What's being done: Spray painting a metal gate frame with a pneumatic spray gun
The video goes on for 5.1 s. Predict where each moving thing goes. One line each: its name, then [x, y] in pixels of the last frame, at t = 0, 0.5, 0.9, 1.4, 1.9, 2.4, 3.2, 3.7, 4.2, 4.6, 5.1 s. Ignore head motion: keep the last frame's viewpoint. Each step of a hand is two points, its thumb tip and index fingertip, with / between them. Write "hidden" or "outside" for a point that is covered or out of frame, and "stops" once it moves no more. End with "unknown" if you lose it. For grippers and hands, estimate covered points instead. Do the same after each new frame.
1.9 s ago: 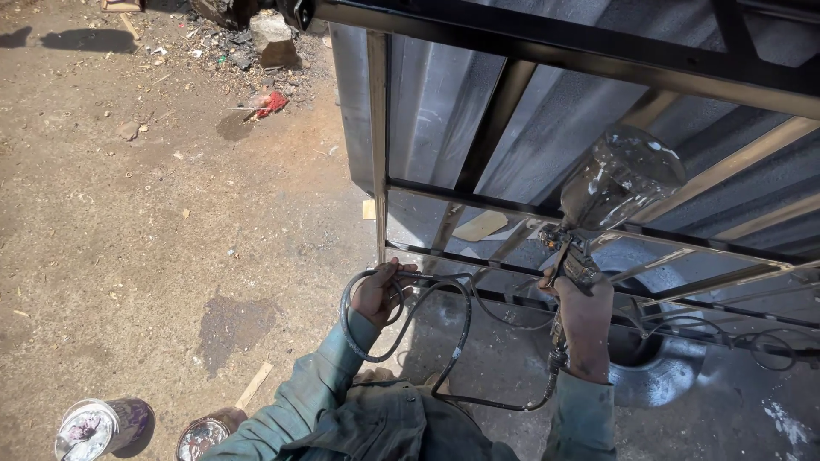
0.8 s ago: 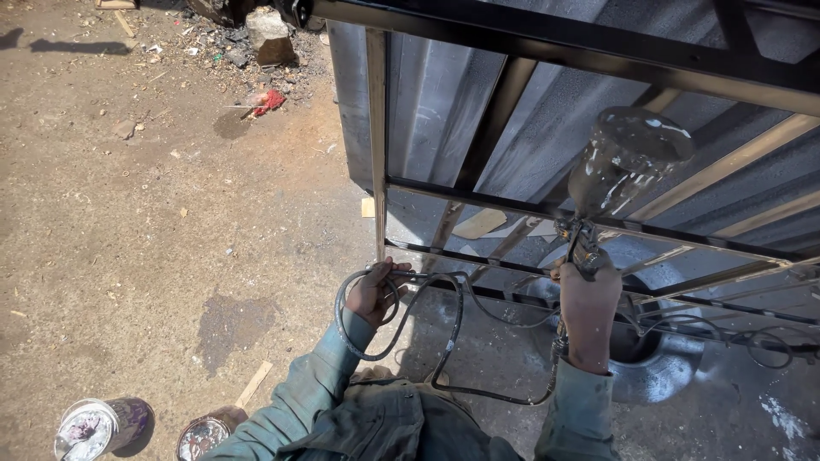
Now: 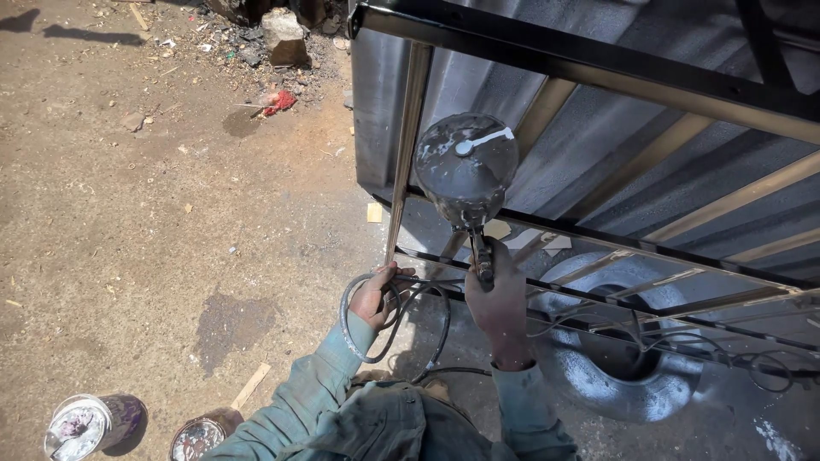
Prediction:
paint-spattered spray gun with cup: [470, 205] [439, 170] [436, 148] [419, 188] [420, 162] [417, 192] [461, 221] [517, 248] [473, 251] [489, 253] [541, 268]
coiled black air hose: [400, 311] [378, 293] [364, 288] [344, 287] [338, 283] [333, 288] [323, 300] [327, 309] [331, 309] [326, 307] [333, 309]
left hand: [397, 263]/[400, 272] [382, 249]/[384, 258] [371, 248]/[374, 255] [357, 248]/[359, 253] [354, 246]/[354, 255] [348, 246]/[349, 256] [339, 254]/[341, 264] [333, 257]/[336, 266] [340, 256]/[343, 266] stops
right hand: [476, 268]/[479, 243] [455, 243]/[477, 197] [456, 225]/[480, 172] [429, 256]/[448, 220] [430, 225]/[454, 192] [420, 251]/[441, 226] [418, 274]/[415, 252] [461, 295]/[474, 273] [422, 293]/[424, 278] [435, 301]/[445, 288] [474, 305]/[485, 288]

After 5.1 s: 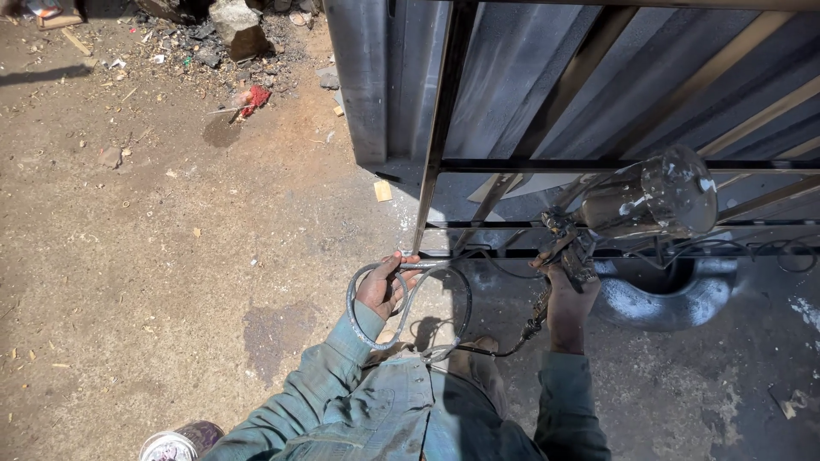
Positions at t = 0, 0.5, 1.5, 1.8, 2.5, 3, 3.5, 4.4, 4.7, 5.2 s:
paint-spattered spray gun with cup: [612, 215] [680, 220] [798, 227] [786, 227] outside outside outside outside outside outside
coiled black air hose: [407, 305] [441, 300] [519, 294] [543, 293] [572, 287] [592, 281] [642, 260] [705, 278] [710, 288] [727, 288]
left hand: [399, 251]/[402, 260] [426, 249]/[430, 258] [490, 251]/[493, 259] [507, 249]/[508, 258] [534, 248]/[537, 257] [549, 243]/[551, 245] [593, 227]/[592, 236] [650, 238]/[644, 248] stops
right hand: [548, 267]/[555, 248] [607, 262]/[621, 241] [707, 265]/[720, 258] [713, 274]/[719, 267] [791, 263]/[803, 254] [786, 268]/[781, 249] outside outside outside outside

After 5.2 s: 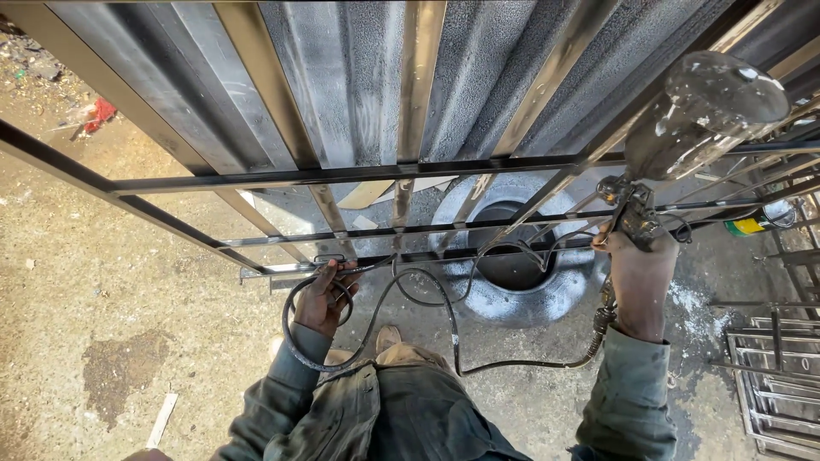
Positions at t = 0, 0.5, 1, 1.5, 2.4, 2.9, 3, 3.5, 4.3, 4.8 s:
paint-spattered spray gun with cup: [666, 154] [605, 143] [582, 137] [523, 141] [498, 131] [381, 148] [353, 146] [407, 149] [631, 130] [519, 166]
coiled black air hose: [378, 311] [374, 312] [369, 316] [358, 319] [343, 325] [315, 324] [306, 324] [305, 322] [345, 316] [357, 310]
left hand: [333, 262]/[341, 264] [332, 261]/[336, 268] [327, 262]/[333, 270] [321, 264]/[327, 272] [309, 273]/[315, 281] [292, 274]/[298, 281] [284, 275]/[290, 282] [282, 274]/[289, 281] [314, 272]/[325, 275] [326, 266]/[334, 273]
right hand: [608, 233]/[603, 225] [570, 235]/[563, 218] [553, 232]/[545, 216] [515, 236]/[509, 209] [494, 229]/[487, 197] [406, 236]/[395, 206] [382, 235]/[369, 211] [408, 242]/[398, 220] [536, 204]/[545, 171] [482, 242]/[479, 216]

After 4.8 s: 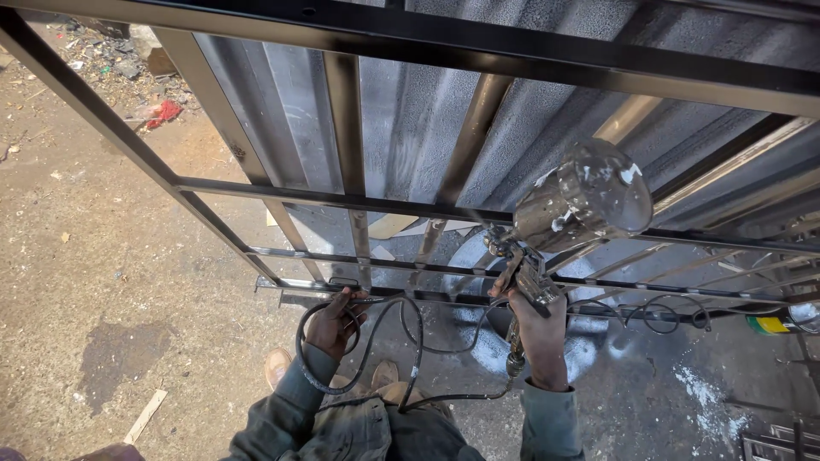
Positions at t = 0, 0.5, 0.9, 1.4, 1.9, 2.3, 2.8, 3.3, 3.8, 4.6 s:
paint-spattered spray gun with cup: [553, 224] [594, 208] [576, 241] [500, 241] [559, 233] [494, 243] [527, 222] [464, 249] [335, 189] [360, 221]
coiled black air hose: [374, 336] [357, 321] [327, 291] [305, 282] [264, 262] [262, 263] [252, 254] [261, 268] [246, 261] [266, 271]
left hand: [350, 288]/[355, 296] [340, 277]/[346, 286] [320, 251]/[330, 257] [314, 237]/[323, 243] [287, 234]/[302, 241] [280, 227]/[298, 237] [277, 224]/[297, 235] [281, 230]/[295, 238] [270, 230]/[286, 239] [280, 234]/[294, 244]
right hand: [508, 290]/[508, 264] [521, 271]/[525, 241] [487, 286]/[506, 268] [428, 289]/[436, 272] [441, 249]/[466, 232] [408, 276]/[424, 276] [426, 253]/[441, 237] [388, 288]/[402, 279] [340, 239]/[362, 211] [356, 282]/[385, 253]

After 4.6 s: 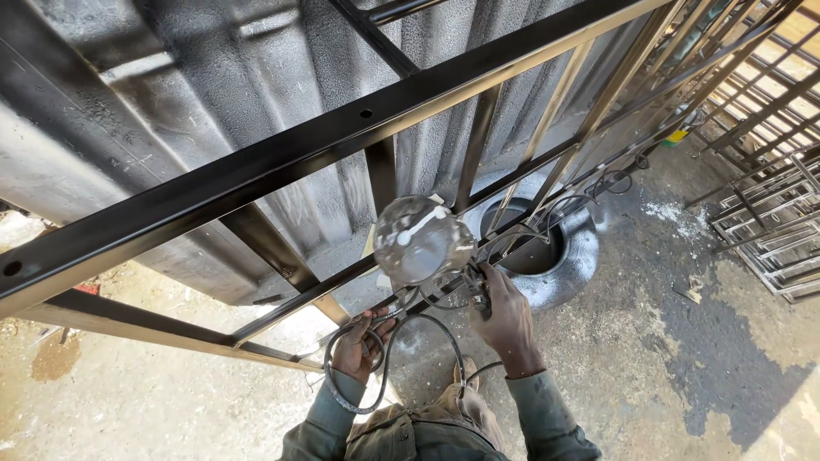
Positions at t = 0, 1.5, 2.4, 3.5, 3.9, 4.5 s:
paint-spattered spray gun with cup: [439, 254] [651, 158] [612, 184] [642, 170] [670, 164] [710, 132]
coiled black air hose: [389, 348] [431, 319] [462, 309] [471, 306] [472, 302] [485, 302]
left hand: [369, 313]/[380, 313] [403, 288]/[415, 291] [442, 281]/[452, 283] stops
right hand: [475, 301]/[480, 263] [588, 217]/[611, 192] [580, 248]/[598, 226] [598, 231]/[611, 225] [612, 230]/[632, 221] [647, 195]/[648, 181]

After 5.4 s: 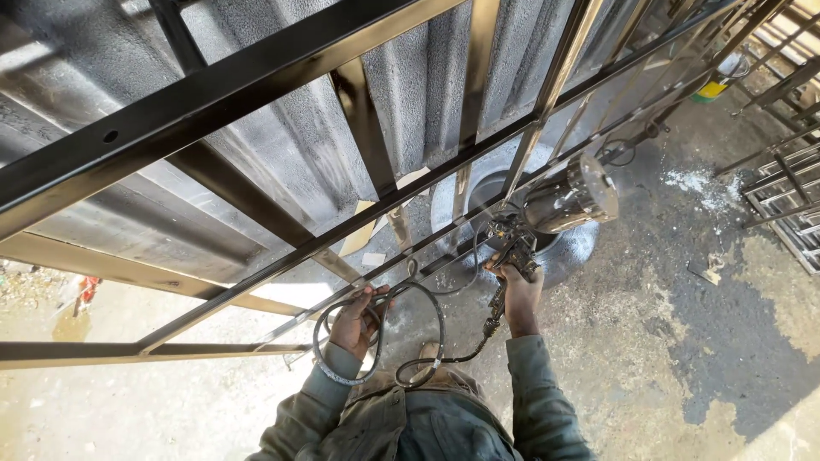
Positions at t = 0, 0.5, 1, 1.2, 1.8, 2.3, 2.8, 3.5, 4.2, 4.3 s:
paint-spattered spray gun with cup: [545, 215] [536, 215] [536, 228] [526, 232] [520, 230] [552, 208] [566, 203] [541, 210] [514, 231] [511, 231]
coiled black air hose: [382, 327] [377, 329] [376, 334] [375, 338] [373, 342] [382, 338] [384, 338] [380, 341] [376, 344] [373, 345]
right hand: [502, 266]/[515, 263] [497, 270]/[500, 264] [494, 278]/[507, 275] [490, 281]/[506, 284] [489, 273]/[488, 267] [516, 264]/[520, 261] [522, 258]/[524, 242] [512, 259]/[507, 250] [480, 282]/[480, 272] [479, 283]/[478, 273]

